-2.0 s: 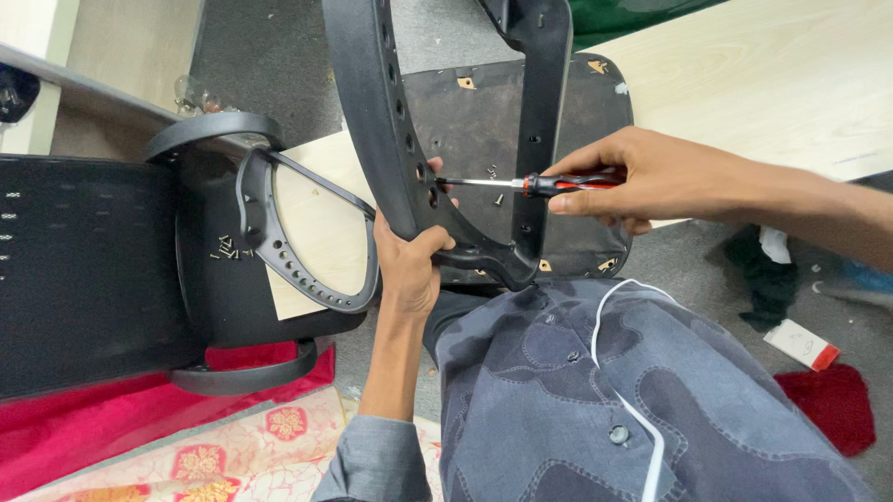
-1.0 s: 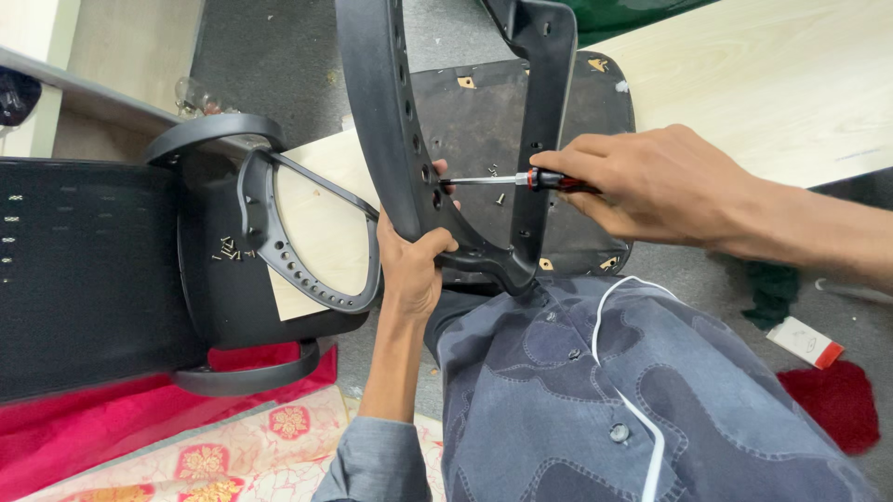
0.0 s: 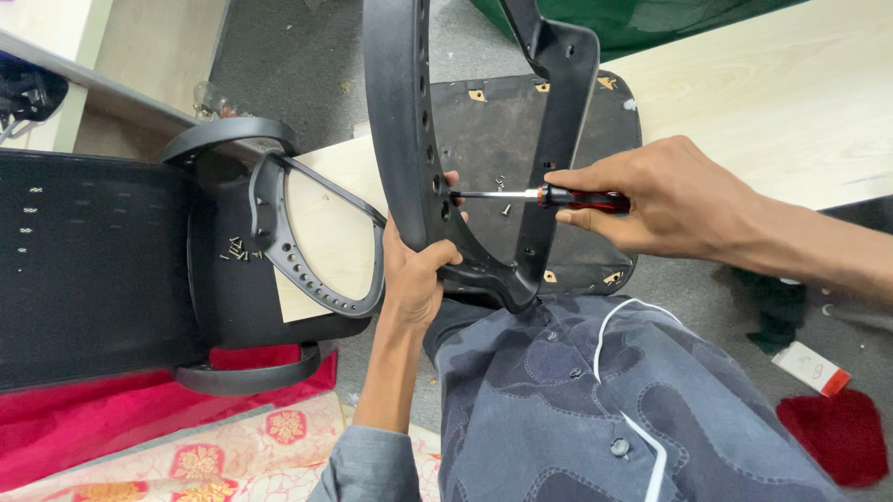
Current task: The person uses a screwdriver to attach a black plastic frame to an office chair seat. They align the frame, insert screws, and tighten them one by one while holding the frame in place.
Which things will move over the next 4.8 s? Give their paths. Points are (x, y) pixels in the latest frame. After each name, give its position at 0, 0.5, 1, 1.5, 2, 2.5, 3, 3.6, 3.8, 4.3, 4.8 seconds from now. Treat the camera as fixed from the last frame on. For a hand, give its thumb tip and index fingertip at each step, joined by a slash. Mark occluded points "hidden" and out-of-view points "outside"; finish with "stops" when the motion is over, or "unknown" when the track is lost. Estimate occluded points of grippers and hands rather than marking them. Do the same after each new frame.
left hand: (453, 253)/(441, 176) (453, 255)/(438, 181) (454, 261)/(438, 186) (452, 260)/(435, 187) (454, 263)/(438, 187) (452, 265)/(437, 185) (453, 267)/(440, 187) (453, 271)/(441, 195) stops
right hand: (574, 225)/(550, 186) (588, 214)/(535, 182) (565, 215)/(549, 198) (579, 225)/(533, 189) (561, 234)/(550, 194) (576, 218)/(536, 187) (578, 237)/(543, 184) (576, 220)/(548, 187) (571, 221)/(551, 201) (581, 227)/(543, 198) (563, 211)/(548, 189)

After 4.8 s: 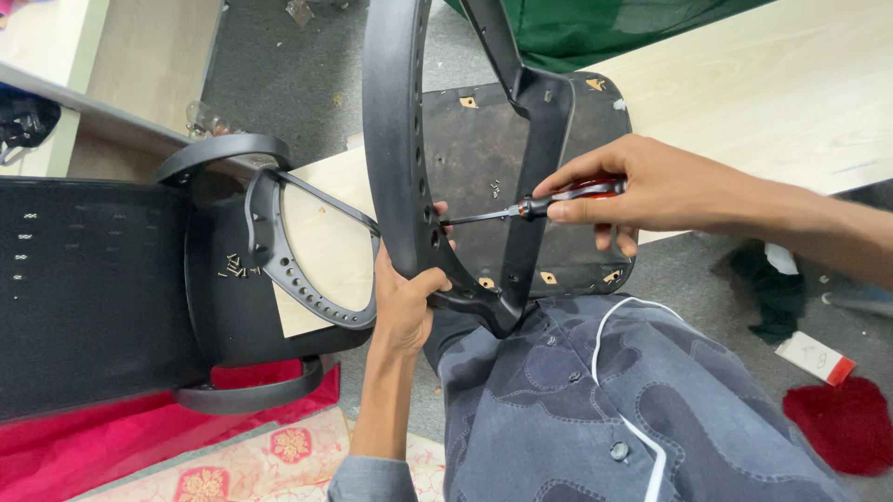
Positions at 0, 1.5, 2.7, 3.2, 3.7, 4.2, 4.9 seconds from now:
black plastic armrest frame: (406, 153) (395, 159) (442, 189) (454, 191) (453, 175) (419, 222) (419, 222)
red and black screwdriver: (532, 208) (528, 213) (575, 219) (573, 230) (581, 230) (595, 227) (596, 216)
left hand: (445, 281)/(430, 206) (442, 281)/(428, 204) (481, 262)/(472, 219) (507, 255)/(505, 247) (513, 257)/(519, 283) (505, 186)/(505, 179) (518, 161)/(517, 166)
right hand: (548, 217)/(534, 195) (568, 232)/(529, 200) (588, 233)/(587, 225) (578, 243)/(580, 234) (585, 242)/(592, 227) (596, 238)/(601, 229) (595, 225)/(600, 219)

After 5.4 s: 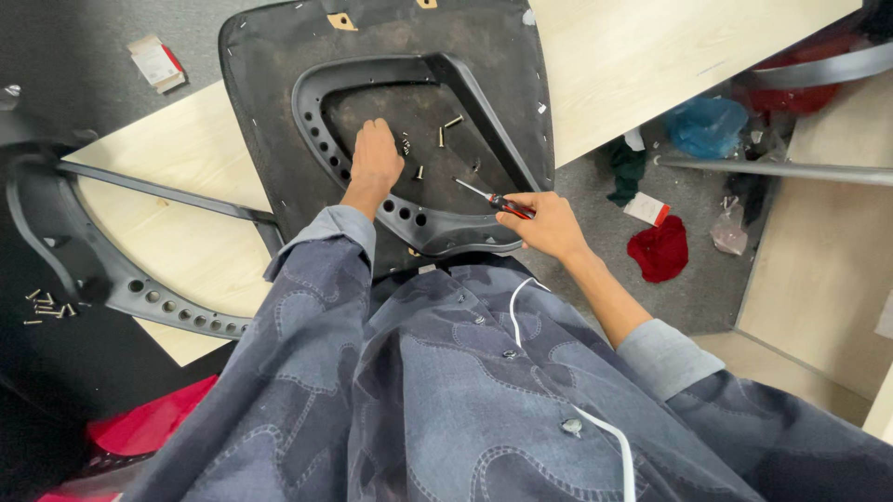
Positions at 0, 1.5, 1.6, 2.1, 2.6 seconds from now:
red and black screwdriver: (498, 202) (478, 250) stops
small metal screw: hidden (400, 217) (397, 218) (395, 206) (390, 202)
left hand: (390, 154)/(384, 135) (390, 215)/(396, 211) (389, 213)/(395, 209) (385, 208)/(395, 200) (378, 197)/(386, 197)
right hand: (500, 218)/(501, 203) (493, 276)/(481, 242) (492, 274)/(483, 238) stops

